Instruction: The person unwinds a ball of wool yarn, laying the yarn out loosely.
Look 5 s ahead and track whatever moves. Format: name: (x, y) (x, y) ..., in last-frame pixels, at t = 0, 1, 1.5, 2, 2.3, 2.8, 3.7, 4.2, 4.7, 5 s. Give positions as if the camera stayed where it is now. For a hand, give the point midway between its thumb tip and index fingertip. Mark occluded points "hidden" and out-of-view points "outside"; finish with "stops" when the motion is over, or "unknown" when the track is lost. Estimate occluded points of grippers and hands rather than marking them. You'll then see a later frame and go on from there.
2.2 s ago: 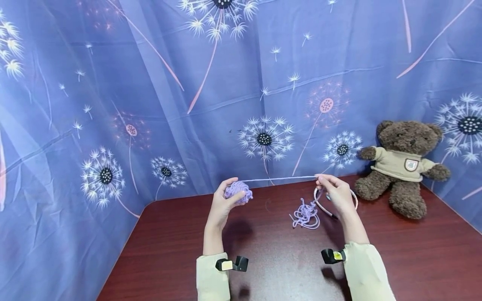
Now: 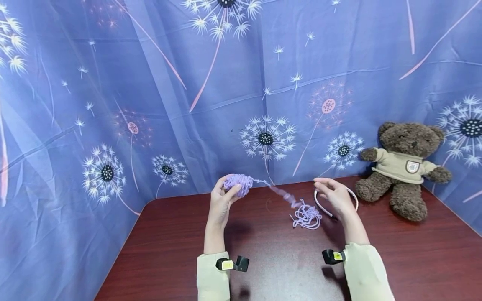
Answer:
purple yarn ball: (238, 185) (261, 194) (244, 189) (237, 189) (234, 188) (247, 189) (251, 191) (243, 188) (239, 186) (235, 182)
left hand: (240, 181) (264, 189) (248, 185) (240, 185) (238, 184) (251, 185) (257, 187) (247, 185) (242, 182) (237, 180)
right hand: (316, 181) (276, 190) (302, 178) (328, 172) (324, 175) (273, 195) (281, 187) (317, 174) (324, 174) (321, 176)

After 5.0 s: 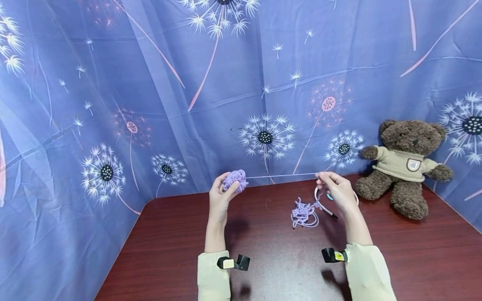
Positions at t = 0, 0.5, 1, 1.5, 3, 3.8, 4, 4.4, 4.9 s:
purple yarn ball: (235, 181) (229, 180) (245, 181) (295, 196) (284, 192) (246, 178) (253, 180) (261, 181) (259, 182)
left hand: (237, 179) (229, 177) (236, 182) (258, 190) (289, 192) (249, 179) (256, 180) (265, 181) (263, 182)
right hand: (321, 175) (324, 175) (342, 172) (326, 177) (326, 177) (321, 179) (305, 180) (275, 188) (280, 185)

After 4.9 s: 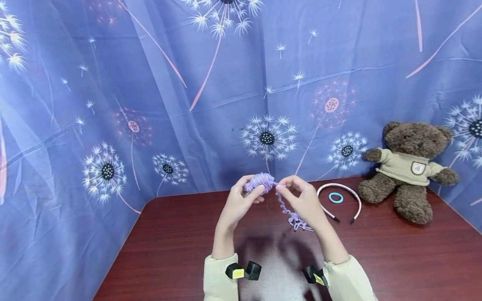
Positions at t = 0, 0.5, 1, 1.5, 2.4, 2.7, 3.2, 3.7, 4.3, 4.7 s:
purple yarn ball: (260, 183) (243, 182) (236, 183) (230, 182) (258, 184) (259, 184) (250, 185) (237, 177) (239, 184) (244, 187)
left hand: (264, 184) (247, 182) (240, 183) (235, 182) (261, 184) (264, 186) (255, 184) (240, 179) (245, 183) (251, 186)
right hand: (281, 187) (316, 174) (342, 171) (337, 184) (269, 192) (269, 193) (294, 179) (306, 177) (318, 174) (323, 174)

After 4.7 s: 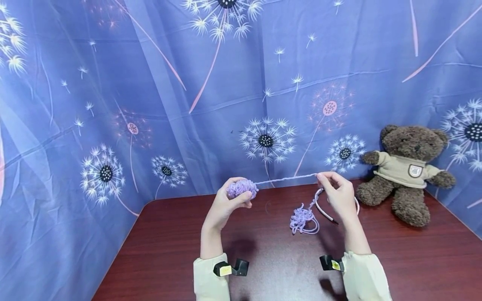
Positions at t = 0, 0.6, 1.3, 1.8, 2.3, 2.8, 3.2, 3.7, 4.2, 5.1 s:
purple yarn ball: (242, 190) (231, 185) (256, 190) (241, 184) (241, 185) (249, 182) (272, 192) (264, 187) (241, 186) (236, 183)
left hand: (250, 188) (238, 182) (263, 187) (245, 180) (242, 182) (247, 183) (271, 187) (270, 188) (248, 184) (239, 181)
right hand: (322, 176) (314, 182) (270, 192) (279, 188) (294, 181) (303, 178) (288, 184) (287, 184) (313, 174) (322, 177)

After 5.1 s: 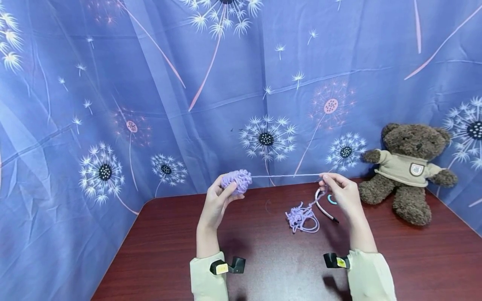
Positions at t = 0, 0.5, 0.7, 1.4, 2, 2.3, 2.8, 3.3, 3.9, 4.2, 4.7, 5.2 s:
purple yarn ball: (236, 181) (237, 186) (236, 189) (236, 184) (255, 186) (257, 186) (249, 181) (240, 187) (245, 191) (239, 198) (231, 187) (223, 182)
left hand: (239, 180) (240, 184) (239, 187) (238, 183) (257, 185) (262, 185) (251, 182) (242, 186) (247, 191) (243, 198) (233, 185) (223, 181)
right hand: (323, 175) (326, 174) (339, 169) (318, 176) (266, 198) (265, 199) (271, 195) (301, 182) (325, 172) (331, 169) (331, 171) (336, 173)

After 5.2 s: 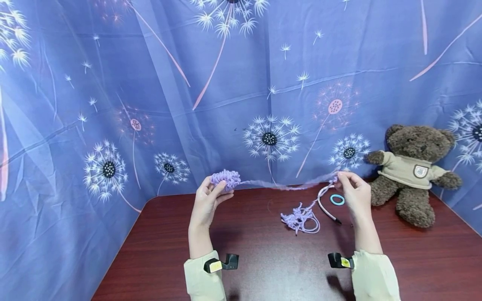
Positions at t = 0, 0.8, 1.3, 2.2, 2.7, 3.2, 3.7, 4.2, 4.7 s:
purple yarn ball: (226, 181) (260, 186) (255, 186) (232, 182) (249, 184) (256, 185) (243, 184) (229, 182) (220, 182)
left hand: (227, 180) (260, 185) (256, 185) (232, 183) (249, 183) (256, 184) (244, 182) (229, 182) (220, 182)
right hand: (340, 173) (269, 192) (292, 181) (337, 177) (296, 186) (264, 202) (294, 184) (319, 177) (348, 176)

